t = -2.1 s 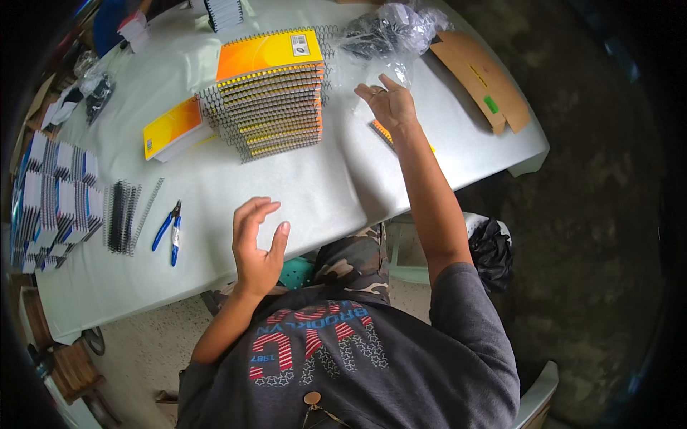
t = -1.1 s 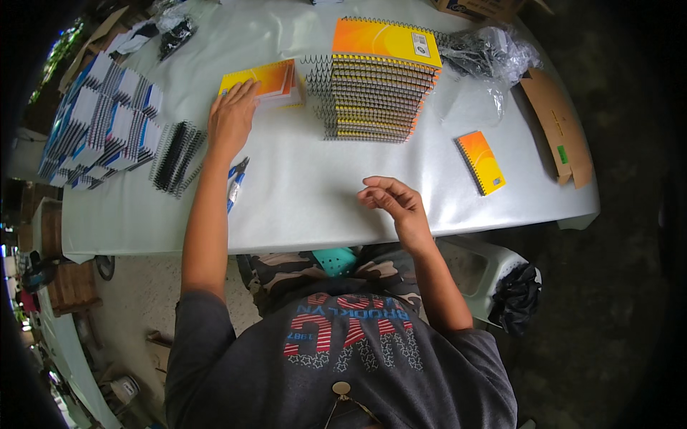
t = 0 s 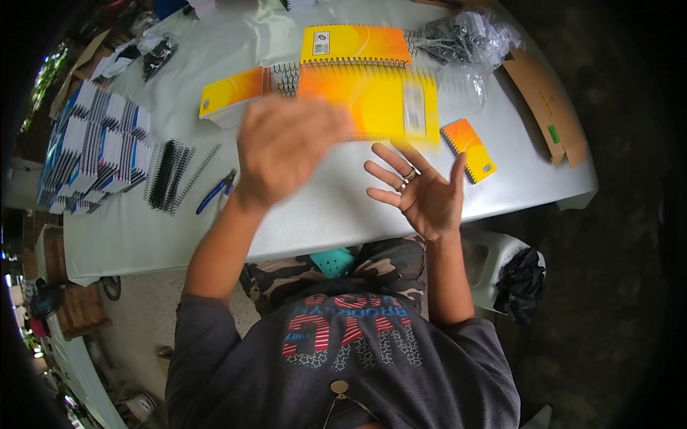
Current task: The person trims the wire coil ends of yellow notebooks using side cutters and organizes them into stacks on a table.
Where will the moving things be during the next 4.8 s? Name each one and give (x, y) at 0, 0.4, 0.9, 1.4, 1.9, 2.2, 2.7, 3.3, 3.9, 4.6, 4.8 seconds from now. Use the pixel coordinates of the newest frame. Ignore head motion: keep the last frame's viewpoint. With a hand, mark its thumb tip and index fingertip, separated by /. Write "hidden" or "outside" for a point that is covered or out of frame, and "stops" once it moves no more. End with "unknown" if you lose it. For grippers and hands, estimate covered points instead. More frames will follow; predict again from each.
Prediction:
blue-handled side cutters: (221, 189) (221, 189) (224, 188) (313, 239) (314, 232) (311, 232) (307, 232) (233, 201) (239, 199) stops
yellow-orange spiral notebook: (368, 104) (335, 217) (375, 190) (361, 214) (356, 215) (356, 215) (357, 215) (351, 211) (356, 204) (478, 148) (476, 149)
left hand: (330, 136)/(347, 127) (343, 231)/(346, 203) (226, 196)/(207, 180) (305, 228)/(340, 232) (305, 218)/(339, 228) (303, 216)/(333, 230) (296, 212)/(325, 229) (290, 210)/(279, 182) (303, 216)/(295, 196) stops
right hand: (457, 151)/(394, 141) (364, 193)/(341, 176) (334, 185)/(328, 161) (316, 191)/(315, 183) (307, 185)/(306, 180) (306, 189)/(306, 182) (306, 186)/(306, 179) (311, 189)/(315, 177) (369, 222)/(368, 180) (485, 171)/(489, 172) (468, 159)/(500, 141)

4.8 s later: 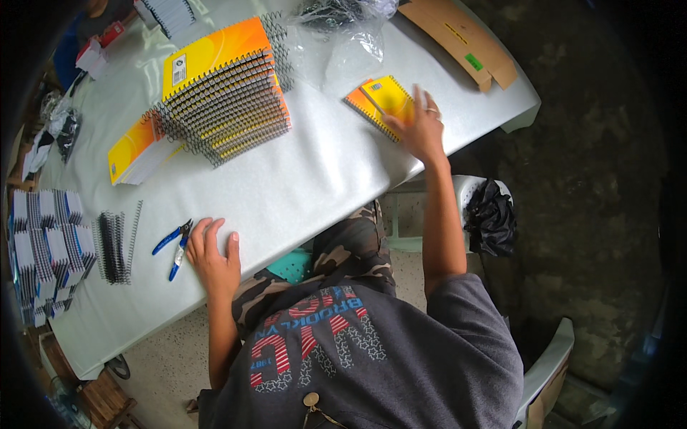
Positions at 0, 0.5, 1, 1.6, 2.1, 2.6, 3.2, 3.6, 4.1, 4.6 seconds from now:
blue-handled side cutters: (176, 245) (176, 245) (176, 245) (176, 245) (176, 245) (239, 249) (263, 262) (258, 263) (263, 262) (251, 255)
yellow-orange spiral notebook: (393, 105) (391, 117) (386, 128) stops
yellow-orange spiral notebook: (216, 56) (216, 56) (205, 54) (205, 187) (297, 238) (291, 237) stops
left hand: (233, 236)/(220, 222) (234, 238)/(222, 222) (237, 237)/(225, 224) (228, 251)/(216, 230) (217, 220)/(185, 196) (227, 261)/(251, 250) (251, 255)/(284, 255) (244, 251)/(276, 257) (248, 246)/(278, 259) (243, 253)/(272, 267)
right hand: (387, 118)/(417, 88) (386, 142)/(389, 118) (214, 84)/(201, 63) (260, 201)/(224, 188) (268, 223)/(255, 198) (246, 214)/(247, 199) (242, 221)/(259, 211) (239, 222)/(255, 211) (238, 225)/(255, 218) (237, 224)/(258, 219)

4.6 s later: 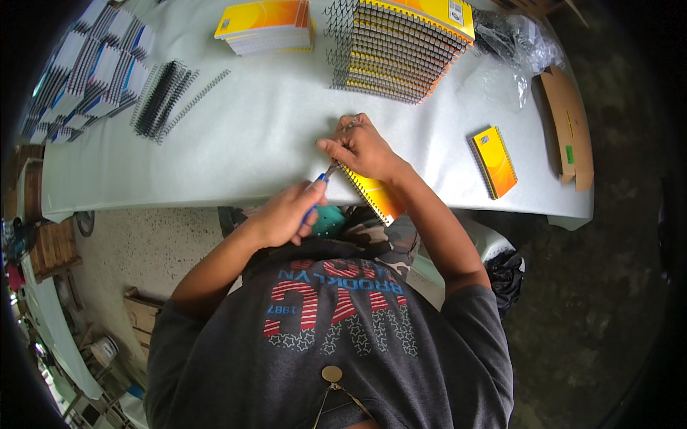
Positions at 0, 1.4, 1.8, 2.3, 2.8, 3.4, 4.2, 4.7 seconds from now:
blue-handled side cutters: (320, 187) (246, 124) (246, 124) (254, 121) (255, 123) (252, 121) (314, 198) (309, 186)
yellow-orange spiral notebook: (375, 192) (495, 138) (516, 192) (504, 171) stops
yellow-orange spiral notebook: (421, 11) (421, 11) (421, 11) (421, 11) (428, 2) (381, 154) (384, 147) (385, 146)
left hand: (315, 179)/(329, 209) (250, 137)/(229, 116) (251, 136)/(230, 114) (253, 136)/(234, 113) (258, 138)/(239, 114) (263, 137)/(240, 114) (301, 188)/(330, 207) (314, 193)/(304, 201)
right hand: (319, 150)/(337, 158) (502, 171)/(508, 157) (538, 165)/(533, 163) (471, 110)/(458, 84) (359, 0)/outside (318, 186)/(318, 172) (311, 166)/(309, 160) (312, 158)/(309, 155)

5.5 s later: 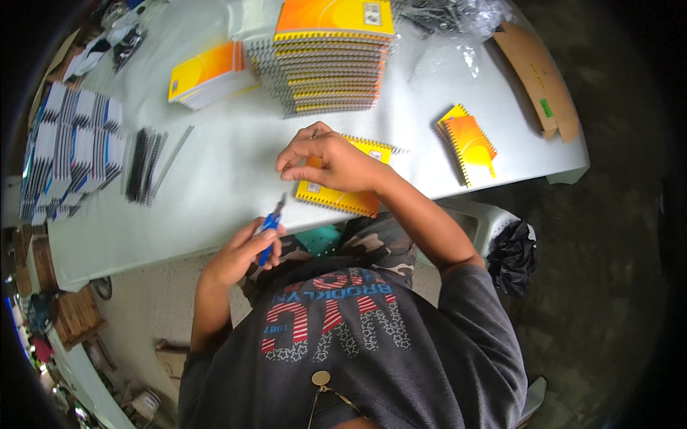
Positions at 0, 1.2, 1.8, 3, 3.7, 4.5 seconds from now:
blue-handled side cutters: (272, 223) (250, 138) (272, 155) (294, 218) (296, 220) (231, 191)
yellow-orange spiral notebook: (354, 161) (321, 176) (332, 164) (343, 162) (342, 162) (326, 168)
left hand: (269, 231)/(280, 234) (273, 143)/(260, 130) (284, 166)/(277, 155) (281, 204)/(314, 214) (279, 203)/(315, 214) (249, 201)/(229, 188)
right hand: (289, 179)/(288, 169) (359, 175)/(358, 139) (363, 201)/(375, 164) (271, 184)/(280, 174) (267, 177)/(278, 172) (320, 156)/(321, 143)

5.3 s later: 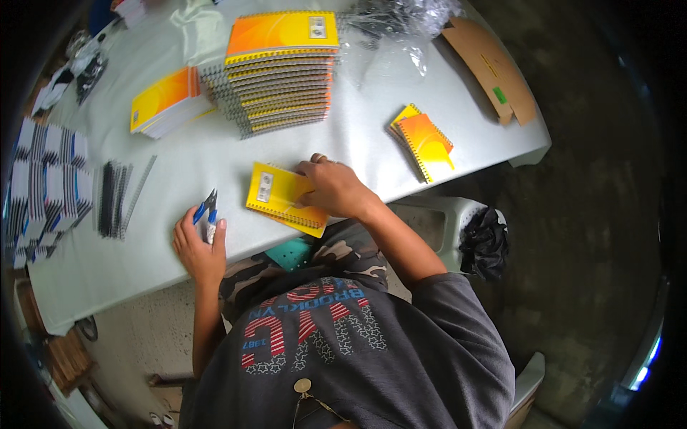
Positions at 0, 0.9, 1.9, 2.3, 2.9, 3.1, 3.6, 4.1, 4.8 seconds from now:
blue-handled side cutters: (207, 212) (207, 213) (211, 211) (214, 210) (216, 211) (215, 209) (197, 210) (211, 210) (254, 240)
yellow-orange spiral notebook: (288, 195) (431, 129) (452, 105) (418, 134) (399, 137) stops
yellow-orange spiral notebook: (295, 222) (422, 166) (407, 133) stops
yellow-orange spiral notebook: (282, 34) (282, 34) (282, 34) (282, 34) (282, 34) (292, 30) (284, 35) (296, 38) (304, 169)
left hand: (218, 222)/(192, 208) (218, 222)/(193, 209) (222, 222)/(195, 208) (223, 221)/(196, 207) (227, 221)/(201, 206) (226, 222)/(199, 208) (214, 217)/(192, 205) (224, 219)/(200, 204) (240, 236)/(270, 227)
right hand: (299, 202)/(298, 171) (433, 131)/(432, 133) (466, 117)/(459, 108) (421, 124)/(424, 111) (237, 79)/(221, 60) (227, 77)/(211, 66) (220, 72)/(212, 62) (234, 90)/(222, 74) (251, 207)/(248, 203)

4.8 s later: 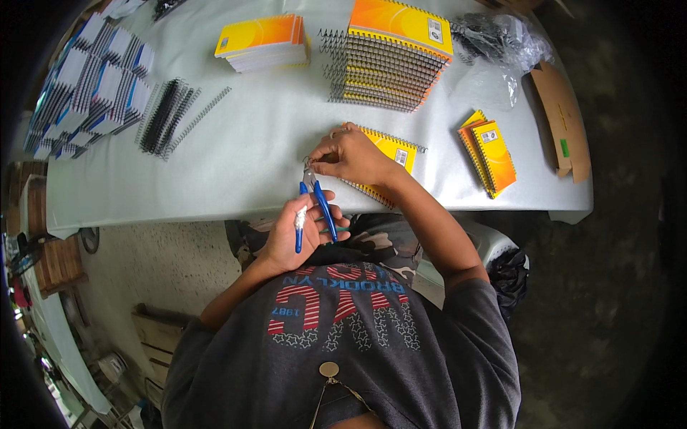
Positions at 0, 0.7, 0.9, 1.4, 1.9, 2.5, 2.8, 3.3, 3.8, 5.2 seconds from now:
blue-handled side cutters: (311, 201) (322, 206) (320, 205) (321, 204) (310, 192) (284, 178) (282, 181) (309, 129) (326, 199) (277, 134)
yellow-orange spiral notebook: (379, 151) (380, 151) (379, 151) (379, 152) (377, 150) (374, 158) (370, 156) (362, 158) (376, 172) (361, 155)
yellow-orange spiral notebook: (366, 188) (366, 188) (365, 189) (364, 189) (362, 188) (362, 186) (362, 186) (367, 196) (351, 171) hidden
left hand: (299, 192)/(331, 194) (312, 192)/(340, 202) (310, 189)/(336, 205) (308, 187)/(339, 204) (316, 202)/(292, 199) (271, 169)/(300, 185) (271, 172)/(300, 187) (311, 125)/(323, 124) (327, 200)/(336, 204) (270, 121)/(299, 128)
right hand: (317, 168)/(315, 163) (311, 161)/(308, 159) (311, 162)/(308, 157) (310, 160)/(308, 155) (310, 157)/(308, 152) (491, 79)/(502, 71) (401, 138)/(399, 122) (386, 196)/(391, 178) (389, 167)/(390, 122) (417, 222)/(416, 221)

